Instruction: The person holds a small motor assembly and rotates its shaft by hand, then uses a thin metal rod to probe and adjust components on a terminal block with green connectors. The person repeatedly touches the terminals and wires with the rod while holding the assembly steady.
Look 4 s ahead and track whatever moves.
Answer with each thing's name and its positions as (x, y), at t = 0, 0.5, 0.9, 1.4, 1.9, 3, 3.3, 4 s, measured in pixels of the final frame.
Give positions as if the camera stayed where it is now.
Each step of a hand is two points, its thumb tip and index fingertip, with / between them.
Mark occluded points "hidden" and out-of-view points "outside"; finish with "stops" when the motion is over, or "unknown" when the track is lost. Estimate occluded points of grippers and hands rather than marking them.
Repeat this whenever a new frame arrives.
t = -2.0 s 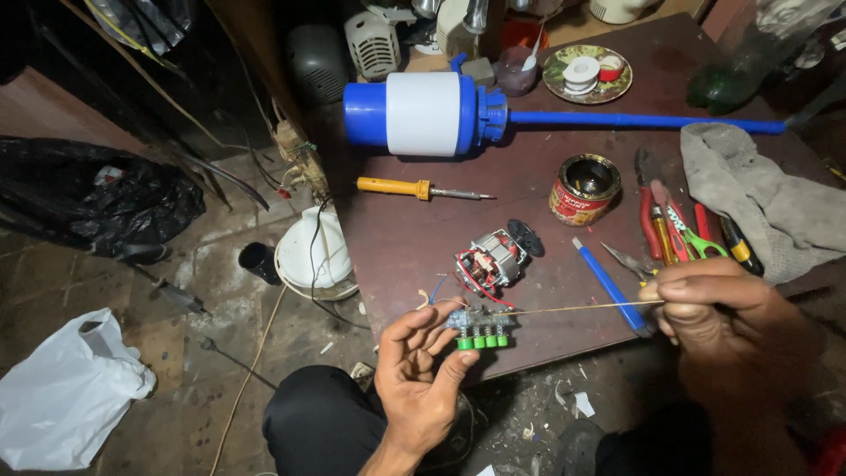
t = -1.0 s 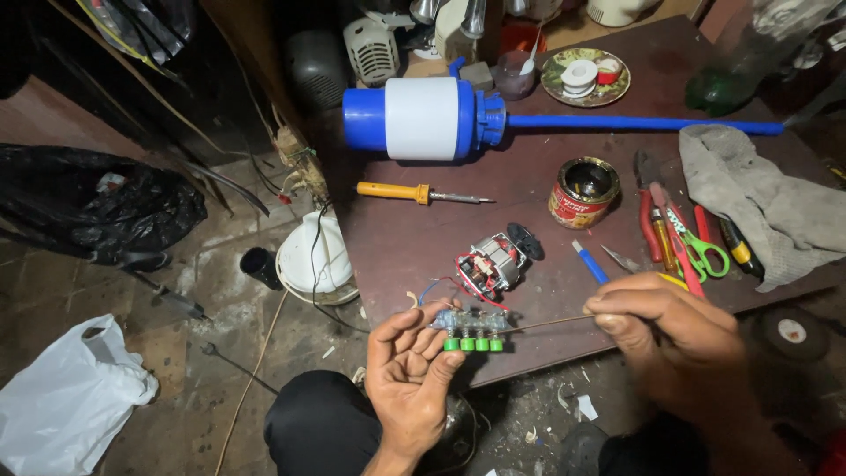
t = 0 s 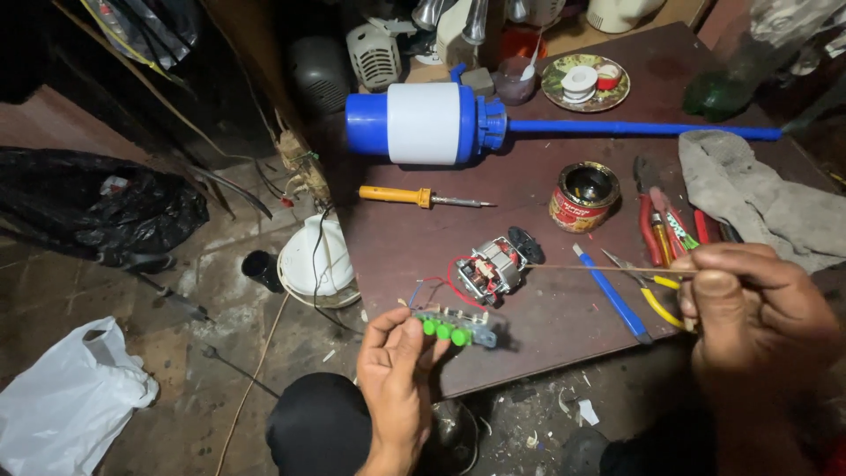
switch block with green buttons: (456, 328) (470, 330) (476, 312) (497, 292) (491, 291) (476, 280) (473, 281) (465, 277)
thin brown rod: (621, 270) (550, 231) (513, 234) (516, 220) (546, 197) (632, 181) (630, 179) (650, 192)
left hand: (414, 328)/(406, 316) (427, 316)/(422, 320) (442, 293)/(438, 309) (466, 300)/(465, 273) (475, 323)/(468, 273) (454, 307)/(440, 266) (452, 308)/(435, 266) (454, 311)/(428, 262)
right hand: (709, 265)/(707, 261) (607, 302)/(600, 293) (513, 327)/(532, 291) (536, 289)/(543, 271) (583, 267)/(592, 242) (645, 183)/(639, 172) (639, 185)/(638, 171) (686, 195)/(687, 180)

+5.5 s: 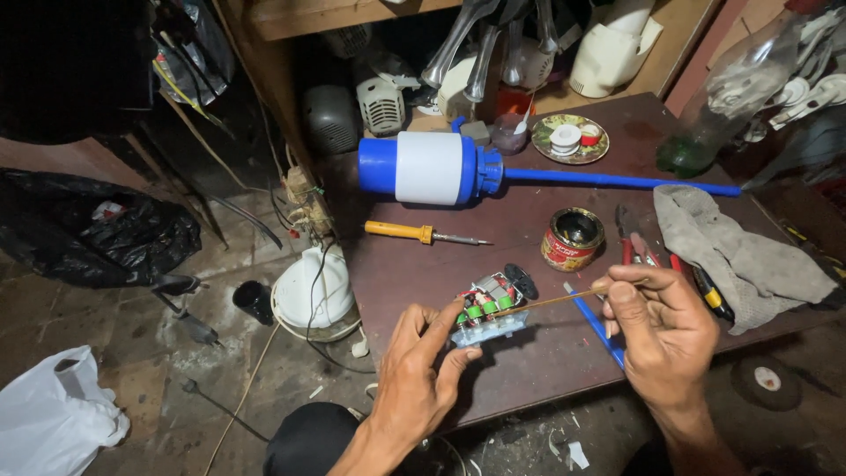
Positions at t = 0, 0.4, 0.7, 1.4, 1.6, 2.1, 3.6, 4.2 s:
thin brown rod: (560, 299) (558, 299) (561, 301) (547, 309) (546, 310) (548, 317) (577, 306) (616, 226)
right hand: (618, 287)/(615, 278) (619, 287)/(617, 278) (624, 291)/(623, 280) (605, 300)/(602, 291) (604, 301)/(603, 293) (597, 307)/(598, 300) (630, 305)/(637, 296) (635, 233)/(629, 223)

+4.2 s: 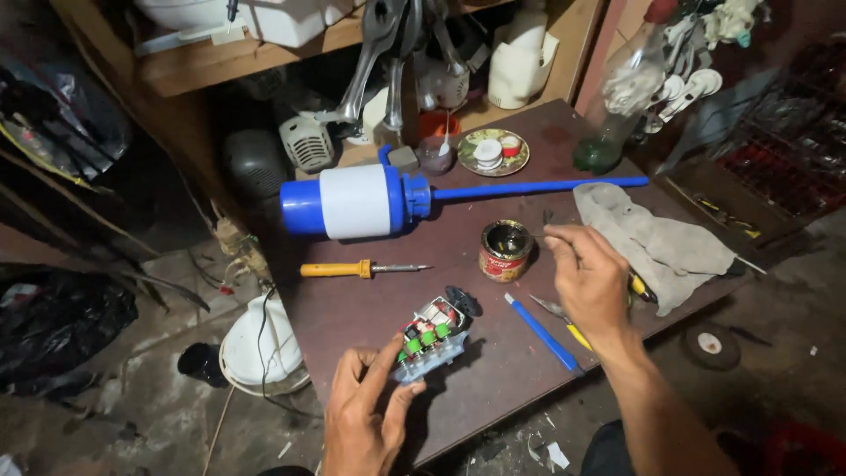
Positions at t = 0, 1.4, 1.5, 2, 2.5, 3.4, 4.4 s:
thin brown rod: (535, 237) (561, 239) (576, 235) (515, 303) (491, 314) stops
right hand: (553, 241)/(546, 232) (594, 238)/(593, 230) (622, 231)/(625, 227) (562, 287)/(564, 279) (543, 296)/(543, 289) (545, 298)/(542, 295) (545, 300)/(548, 298)

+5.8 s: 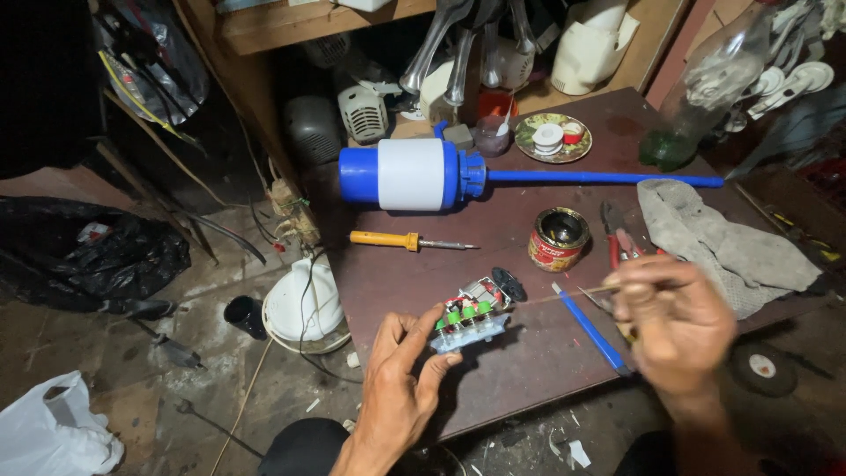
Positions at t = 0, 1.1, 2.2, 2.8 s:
left hand: (454, 352)/(438, 303) (451, 355)/(444, 306) (463, 355)/(468, 302) (456, 362)/(450, 315)
right hand: (630, 286)/(630, 282) (514, 343)/(502, 308) (521, 322)/(503, 303) (522, 329)/(504, 304)

